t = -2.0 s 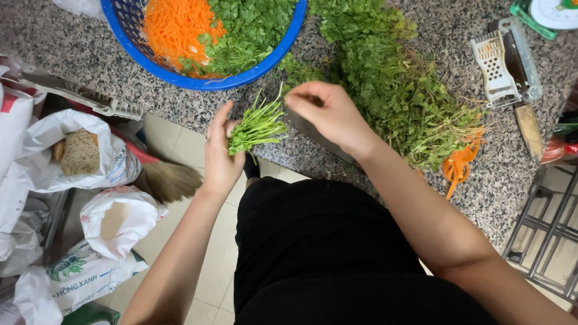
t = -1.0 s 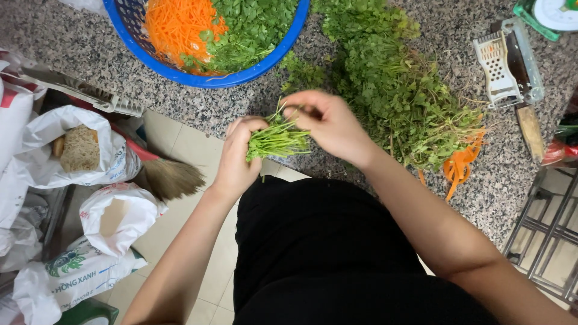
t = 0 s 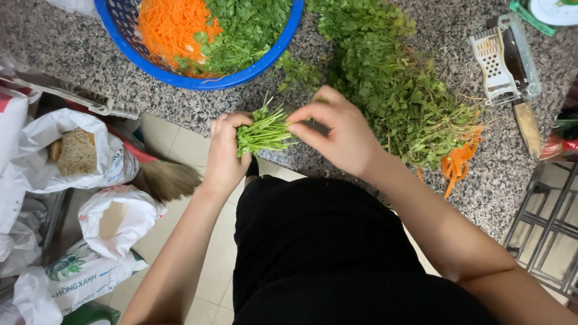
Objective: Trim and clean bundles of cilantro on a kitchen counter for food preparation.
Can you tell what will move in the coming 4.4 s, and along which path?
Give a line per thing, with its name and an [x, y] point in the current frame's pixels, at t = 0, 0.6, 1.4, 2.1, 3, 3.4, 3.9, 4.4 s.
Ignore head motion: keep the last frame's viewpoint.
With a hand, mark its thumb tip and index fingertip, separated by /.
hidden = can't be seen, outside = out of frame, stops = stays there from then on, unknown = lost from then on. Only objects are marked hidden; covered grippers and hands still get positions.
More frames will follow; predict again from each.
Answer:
bunch of trimmed cilantro stems: [263, 134] [269, 123] [280, 116] [194, 19] stops
leafy cilantro sprig: hidden hidden hidden hidden hidden hidden [292, 78] [320, 95]
left hand: [246, 145]/[247, 122] [254, 137]/[257, 113] [288, 135]/[273, 104] [207, 62]/outside [298, 76]/[297, 74] [297, 75]/[303, 66] [297, 80]/[296, 75] [307, 95]/[310, 92]
right hand: [293, 132]/[293, 122] [449, 135]/[438, 134] [474, 137]/[430, 125] [403, 145]/[419, 123] [393, 155]/[409, 135] [380, 154]/[395, 134] [373, 156]/[388, 135] [340, 104]/[330, 100]

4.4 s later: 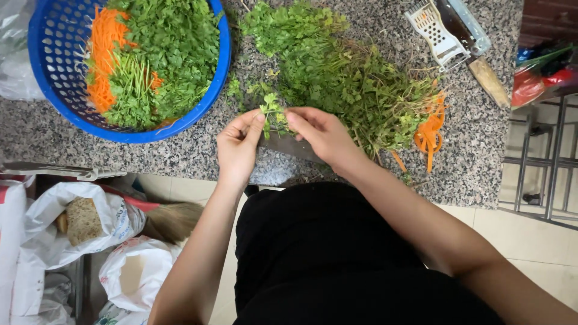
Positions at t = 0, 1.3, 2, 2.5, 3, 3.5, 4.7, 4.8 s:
leafy cilantro sprig: [272, 114] [270, 111] [275, 118] [263, 116] [242, 110] [247, 70] hidden hidden
left hand: [261, 118]/[264, 113] [265, 121]/[268, 111] [262, 120]/[263, 110] [255, 120]/[259, 109] [240, 117]/[239, 113] [249, 74]/[238, 71] [279, 120]/[274, 118] [276, 117]/[272, 115]
right hand: [290, 118]/[284, 115] [285, 113]/[278, 99] [284, 114]/[281, 118] [304, 111]/[296, 110] [338, 126]/[329, 124] [350, 130]/[341, 131] [295, 105]/[295, 108] [301, 100]/[301, 104]

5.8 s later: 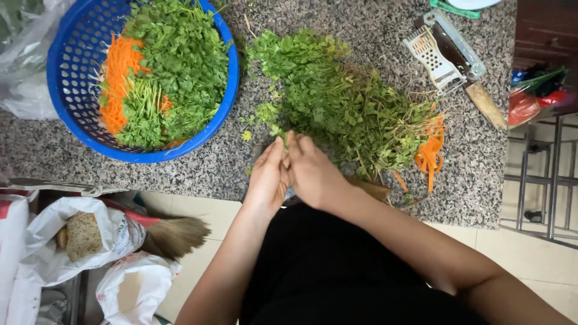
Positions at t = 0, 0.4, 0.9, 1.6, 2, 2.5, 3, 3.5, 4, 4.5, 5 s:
leafy cilantro sprig: [280, 135] [152, 113] hidden hidden hidden hidden hidden hidden hidden hidden hidden
thin cilantro sprig: hidden hidden hidden [250, 76] [241, 131] [233, 129] [193, 130] hidden hidden hidden hidden
left hand: [280, 141]/[290, 135] [162, 116]/[169, 104] [182, 142]/[164, 123] [212, 143]/[213, 129] [235, 126]/[238, 115] [206, 126]/[219, 114] [178, 128]/[189, 117] [134, 105]/[97, 82] [171, 95]/[123, 69] [162, 96]/[111, 71] [159, 99]/[106, 76]
right hand: [289, 165]/[290, 135] [260, 113]/[259, 97] [238, 41]/[244, 36] [248, 87]/[250, 92] [251, 144]/[253, 142] [277, 130]/[267, 124] [283, 110]/[260, 121] [278, 162]/[283, 137] [279, 105]/[279, 90] outside outside

